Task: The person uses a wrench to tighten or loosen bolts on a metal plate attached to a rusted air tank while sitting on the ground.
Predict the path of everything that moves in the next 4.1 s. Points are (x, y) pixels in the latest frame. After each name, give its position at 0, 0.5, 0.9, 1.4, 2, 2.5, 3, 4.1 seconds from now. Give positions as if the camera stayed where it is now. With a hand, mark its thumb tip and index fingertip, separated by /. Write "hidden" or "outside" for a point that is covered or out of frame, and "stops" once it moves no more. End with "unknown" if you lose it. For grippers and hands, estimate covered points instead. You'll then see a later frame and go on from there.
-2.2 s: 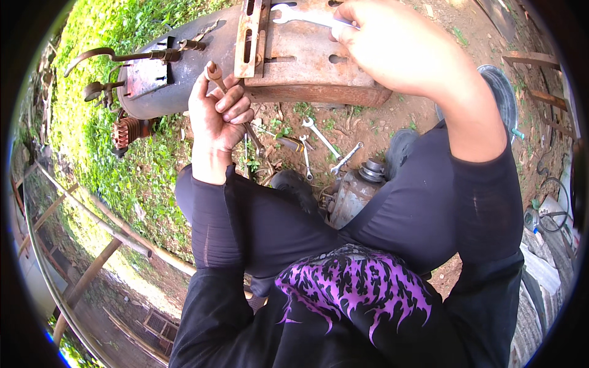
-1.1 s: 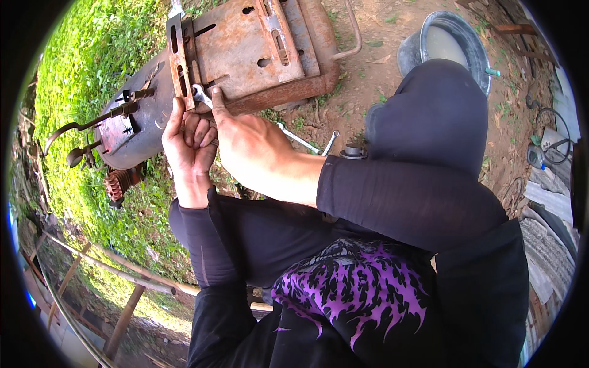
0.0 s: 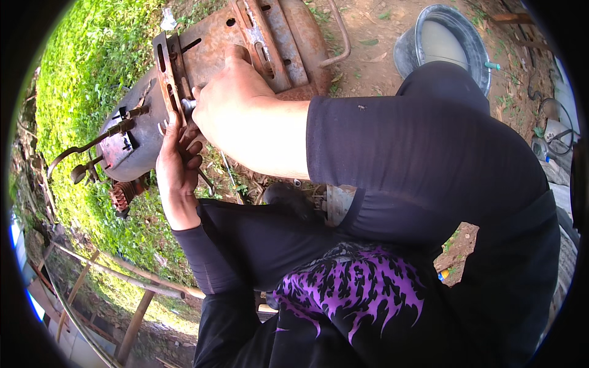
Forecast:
rusty dark combination wrench: (191, 162) (192, 155) (190, 151) (186, 152) (188, 146) (189, 139) (184, 144) (179, 108)
silver combination wrench: (190, 107) (187, 109) (185, 76) (188, 1) (183, 45) (192, 14) hidden (280, 147)
left hand: (170, 119)/(187, 116) (168, 114)/(179, 111) (168, 113)/(176, 113) (169, 110)/(180, 109) (172, 108)/(182, 110) (176, 106)/(184, 107) (178, 106)/(188, 110) (187, 104)/(194, 94)
right hand: (233, 124)/(226, 111) (227, 126)/(227, 116) (226, 86)/(219, 81) (230, 1)/outside (202, 31)/(205, 22) outside (306, 155)/(303, 147) (186, 43)/(196, 47)

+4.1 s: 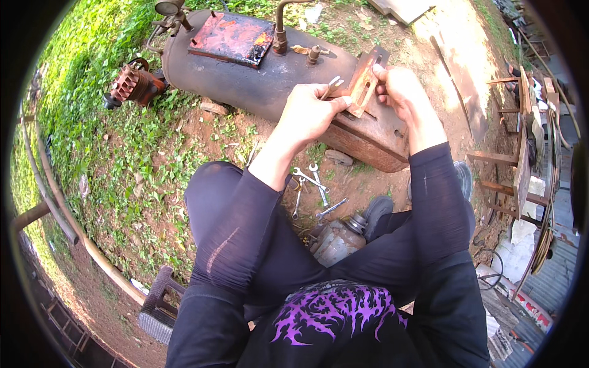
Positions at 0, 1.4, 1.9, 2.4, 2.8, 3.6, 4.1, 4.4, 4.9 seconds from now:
rusty dark combination wrench: (328, 93) (298, 99) (288, 110) (277, 111) (283, 100) (275, 98) (311, 89) (317, 93) (314, 93)
silver combination wrench: (311, 179) (311, 179) (311, 179) (311, 179) (311, 179) (318, 180) (414, 68) (385, 70) (376, 64)
left hand: (347, 101)/(347, 99) (309, 92)/(316, 84) (303, 88)/(305, 74) (298, 79)/(305, 74) (288, 69)/(304, 69) (280, 67)/(294, 67) (343, 76)/(336, 73) (346, 84)/(338, 67) (342, 83)/(334, 67)
right hand: (374, 68)/(373, 77) (306, 212)/(281, 178) unknown

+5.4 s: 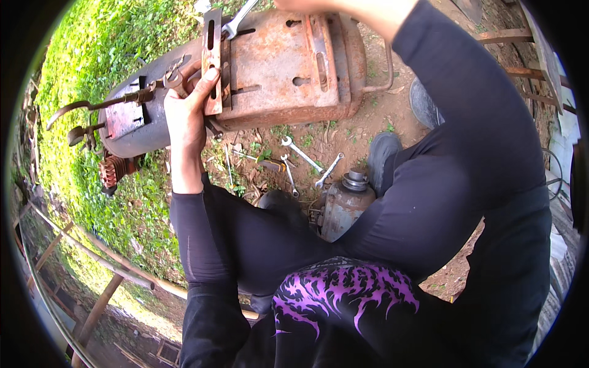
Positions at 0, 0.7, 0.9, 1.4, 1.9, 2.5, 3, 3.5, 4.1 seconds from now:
rusty dark combination wrench: (194, 107) (199, 141) (195, 135) (188, 119) (193, 108) (190, 117) (193, 110) (192, 116) (192, 117)
silver combination wrench: (246, 11) (308, 163) (303, 155) stops
slim silver combination wrench: (290, 175) (290, 175) (290, 175) (290, 170) (259, 10) (233, 28) (236, 19) (233, 29) (232, 41)
left hand: (206, 82)/(200, 69) (193, 74)/(198, 78) (198, 85)/(203, 86) (195, 90)/(199, 78) (206, 78)/(205, 67) (193, 84)/(195, 72) (197, 81)/(198, 69) (193, 88)/(195, 76) (194, 83)/(197, 72)
right hand: outside (325, 150)/(324, 145) (295, 180)/(297, 177) (306, 186)/(307, 182) (295, 11)/(299, 9) (262, 13)/(259, 13) (253, 10)/(241, 9) (252, 17)/(255, 13) (250, 47)/(256, 40)

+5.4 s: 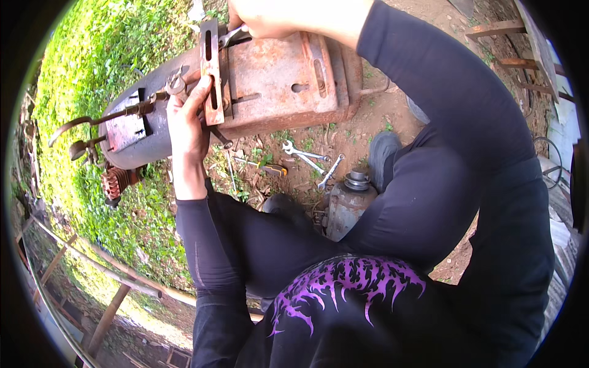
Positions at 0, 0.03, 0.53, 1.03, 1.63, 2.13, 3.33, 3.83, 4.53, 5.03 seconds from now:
rusty dark combination wrench: (201, 115) (200, 115) (194, 148) (184, 161) (190, 148) (196, 143) (181, 110) (191, 116) (204, 124) (202, 122)
slim silver combination wrench: (237, 32) (235, 35) (264, 122) (207, 155) (202, 138) (208, 131) (206, 148) (200, 134) stops
short silver combination wrench: (331, 171) (331, 171) (331, 171) (331, 171) (331, 171) (333, 173) (240, 125) (255, 27) (235, 36) (238, 30)
left hand: (204, 81)/(206, 69) (204, 82)/(206, 70) (181, 104)/(195, 130) (157, 122)/(179, 132) (154, 103)/(170, 120) (155, 95)/(172, 115) (143, 100)/(197, 116) (172, 82)/(170, 117) (193, 77)/(202, 72) (199, 72)/(203, 65)
right hand: (259, 16)/(258, 15) (255, 18)/(259, 16) (296, 130)/(294, 125) (293, 183)/(316, 179) (321, 150)/(324, 147) (334, 161)/(336, 161) (269, 138)/(256, 136) (275, 20)/(276, 14) (240, 29)/(242, 22) (246, 11)/(246, 9)

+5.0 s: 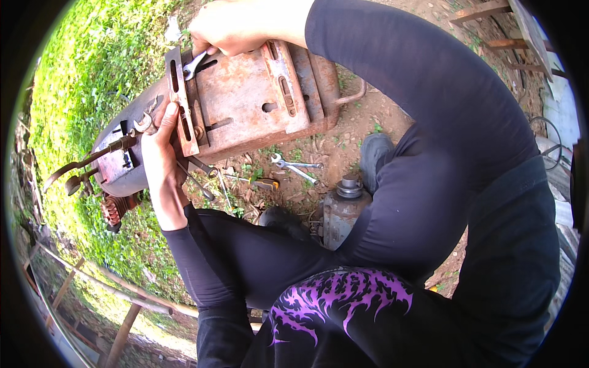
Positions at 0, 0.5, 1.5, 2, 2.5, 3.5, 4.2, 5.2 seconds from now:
rusty dark combination wrench: (182, 153) (158, 130) (161, 124) (159, 122) (161, 120) (157, 124) (163, 133) (162, 123)
short silver combination wrench: (200, 59) (197, 56) (199, 47) (202, 50) (206, 43) (196, 47) (191, 52) (175, 46)
left hand: (170, 105)/(176, 96) (196, 106)/(182, 99) (194, 107)/(184, 98) (196, 105)/(192, 100) (194, 104)/(188, 95) (189, 110)/(184, 103) (194, 111)/(181, 100) (194, 103)/(188, 94)
right hand: (204, 37)/(205, 34) (193, 51)/(201, 41) (202, 55)/(211, 24) (201, 46)/(218, 35) (211, 29)/(206, 29) (191, 14)/(188, 13) (176, 25)/(168, 24) (165, 30)/(171, 33)

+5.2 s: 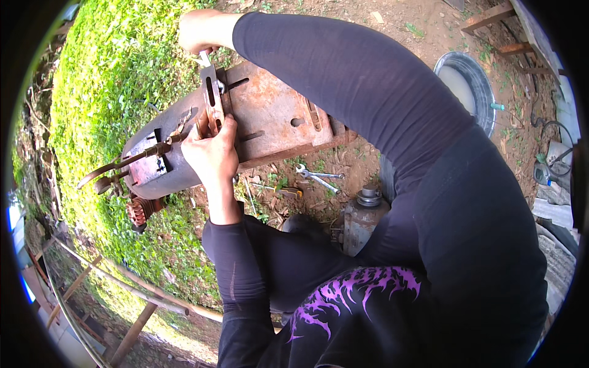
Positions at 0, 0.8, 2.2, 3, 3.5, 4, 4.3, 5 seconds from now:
short silver combination wrench: (207, 63) (243, 75) (238, 70) (228, 83) (228, 90) (232, 68) (231, 78) (232, 71)
right hand: (195, 46)/(200, 48) (254, 50)/(253, 48) (259, 59)/(246, 59) (250, 71)/(250, 66) (255, 94)/(258, 87) (230, 61)/(235, 53) (246, 67)/(246, 65) (243, 59)/(226, 59)

